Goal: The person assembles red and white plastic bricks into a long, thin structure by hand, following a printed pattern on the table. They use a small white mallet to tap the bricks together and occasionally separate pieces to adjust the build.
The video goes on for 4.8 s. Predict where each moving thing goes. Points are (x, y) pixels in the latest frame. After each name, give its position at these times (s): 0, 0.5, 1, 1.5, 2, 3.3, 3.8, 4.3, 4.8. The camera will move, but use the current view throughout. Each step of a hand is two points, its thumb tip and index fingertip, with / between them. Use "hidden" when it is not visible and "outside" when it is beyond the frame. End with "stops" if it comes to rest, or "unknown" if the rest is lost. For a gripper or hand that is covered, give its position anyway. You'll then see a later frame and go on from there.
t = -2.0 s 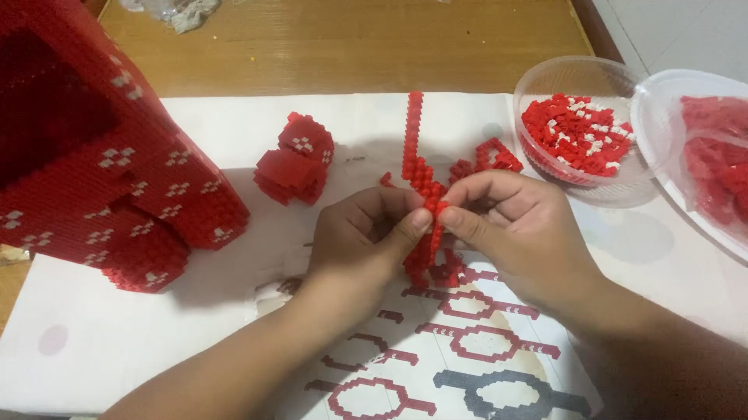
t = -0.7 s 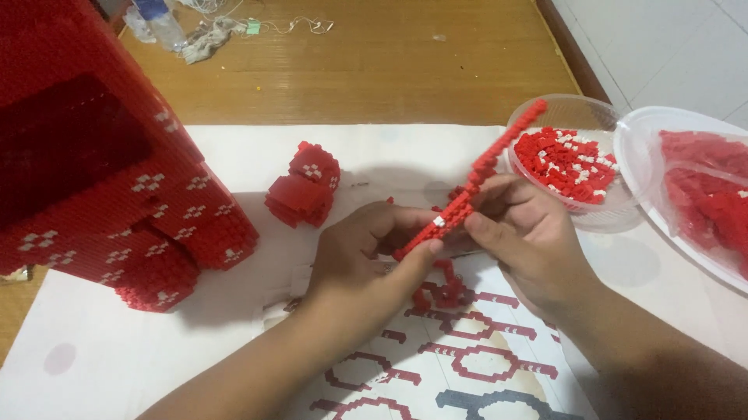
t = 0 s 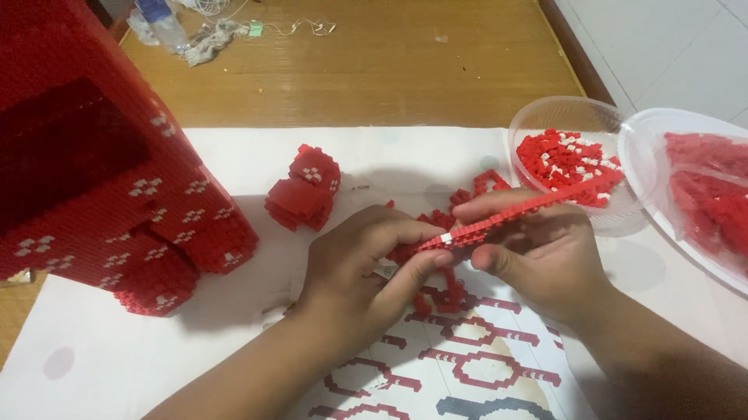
long stepped red brick strip: (508, 215) (517, 228) (487, 208) (515, 226) (491, 198) (478, 212) (479, 213) (472, 217) (504, 230)
left hand: (446, 256)/(440, 241) (451, 271)/(447, 250) (451, 268)/(445, 254) (447, 258)/(452, 221) (451, 265)/(451, 238) (447, 261)/(452, 242) (446, 260)/(451, 241) (447, 262)/(450, 243) (449, 266)/(468, 254)
right hand: (475, 261)/(466, 217) (477, 268)/(465, 238) (468, 244)/(458, 217) (485, 238)/(472, 224) (471, 227)/(455, 223) (465, 233)/(459, 224) (462, 234)/(459, 222) (457, 239)/(456, 226) (490, 261)/(473, 254)

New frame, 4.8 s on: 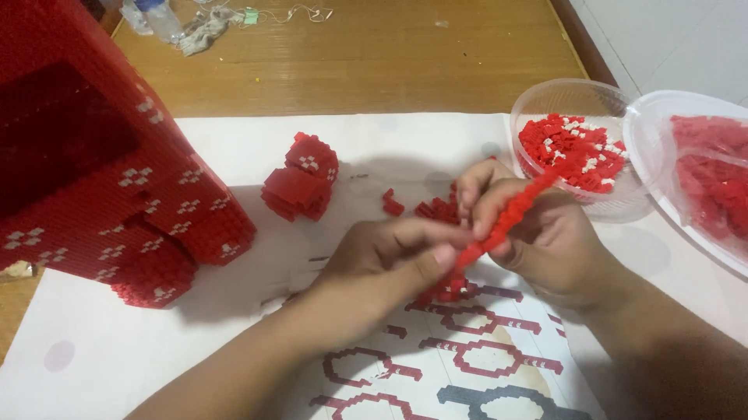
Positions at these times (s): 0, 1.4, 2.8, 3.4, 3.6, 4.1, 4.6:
long stepped red brick strip: (508, 216) (431, 197) (430, 203) (440, 206) (434, 203) (436, 198) (433, 207)
short red brick piece: hidden (448, 253) (447, 247) (456, 236) stops
left hand: (452, 254)/(472, 241) (435, 237)/(430, 213) (434, 231)/(431, 234) (443, 242)/(435, 230) (442, 241)/(436, 227) (441, 235)/(436, 220) (444, 250)/(440, 240)
right hand: (494, 248)/(477, 241) (452, 235)/(453, 230) (457, 237)/(456, 227) (456, 234)/(455, 220) (456, 231)/(460, 227) (454, 228)/(462, 225) (451, 233)/(457, 229)

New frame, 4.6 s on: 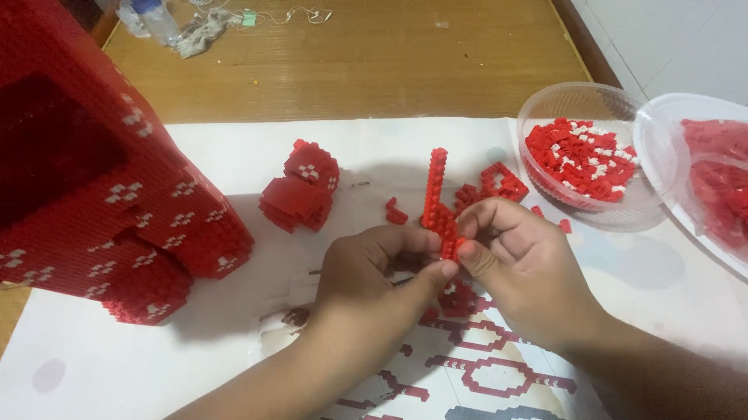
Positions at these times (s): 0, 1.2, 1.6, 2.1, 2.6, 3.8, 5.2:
long stepped red brick strip: (439, 219) (462, 198) (477, 205) (509, 216) (519, 225) (507, 212) (528, 223)
left hand: (451, 265)/(447, 254) (448, 262)/(437, 213) (456, 266)/(449, 221) (431, 249)/(442, 233) (423, 264)/(440, 237) (457, 262)/(460, 237) (437, 236)/(468, 239)
right hand: (459, 246)/(464, 241) (461, 236)/(450, 232) (473, 232)/(457, 219) (461, 276)/(453, 228) (459, 252)/(458, 230) (482, 238)/(472, 224) (494, 253)/(500, 229)

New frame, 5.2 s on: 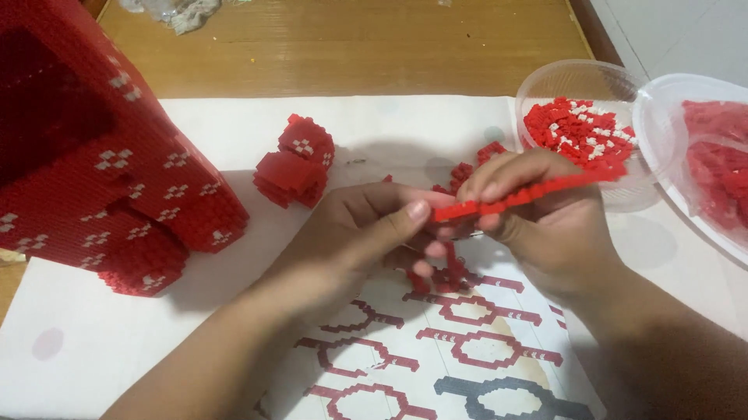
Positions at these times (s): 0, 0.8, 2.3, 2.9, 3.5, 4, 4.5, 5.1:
long stepped red brick strip: (520, 196) (470, 169) (423, 136) (423, 143) (444, 148) (444, 152) stops
short red brick piece: hidden hidden (421, 257) (436, 209) (452, 222) stops
left hand: (429, 209)/(461, 214) (424, 215)/(430, 199) (396, 189)/(402, 171) (430, 221)/(421, 196) (441, 241)/(435, 193) (436, 242)/(435, 195) (437, 237)/(432, 189) (442, 239)/(432, 196)
right hand: (485, 225)/(492, 202) (441, 232)/(461, 220) (425, 257)/(418, 258) (459, 223)/(455, 209) (461, 212)/(457, 209) (459, 216)/(454, 204) (466, 205)/(456, 204) (462, 208)/(452, 208)

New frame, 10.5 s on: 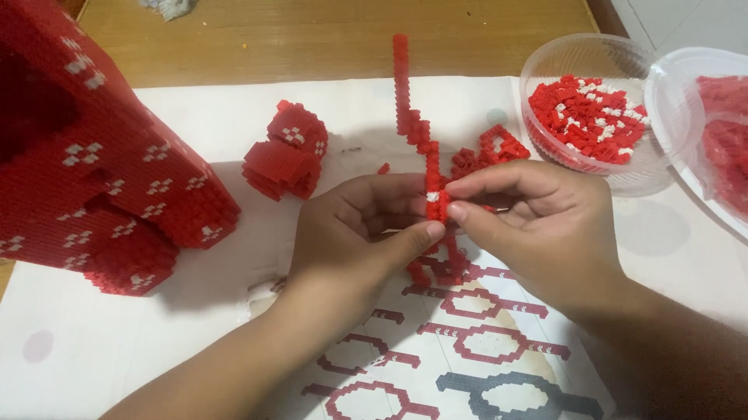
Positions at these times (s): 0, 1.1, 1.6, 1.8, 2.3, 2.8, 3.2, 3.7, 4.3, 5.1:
long stepped red brick strip: (424, 142) (428, 151) (441, 139) (445, 140) (448, 141) (442, 145) (439, 140) (431, 150) (440, 143) (447, 142)
short red brick piece: (444, 208) (449, 214) (454, 208) (453, 210) (457, 212) (456, 214) (456, 210) (457, 217) (453, 214) (453, 211)
left hand: (440, 228)/(427, 184) (441, 234)/(431, 190) (445, 229)/(434, 183) (440, 229)/(427, 177) (445, 232)/(427, 183) (444, 234)/(426, 194) (453, 231)/(441, 171) (450, 246)/(440, 197) (446, 235)/(440, 190) (450, 233)/(453, 242)
right hand: (454, 206)/(454, 190) (448, 213)/(453, 209) (455, 209)/(460, 203) (453, 211)/(460, 206) (453, 215)/(463, 211) (452, 216)/(461, 215) (458, 211)/(464, 202) (452, 221)/(466, 219) (459, 209)/(460, 201) (450, 213)/(462, 216)

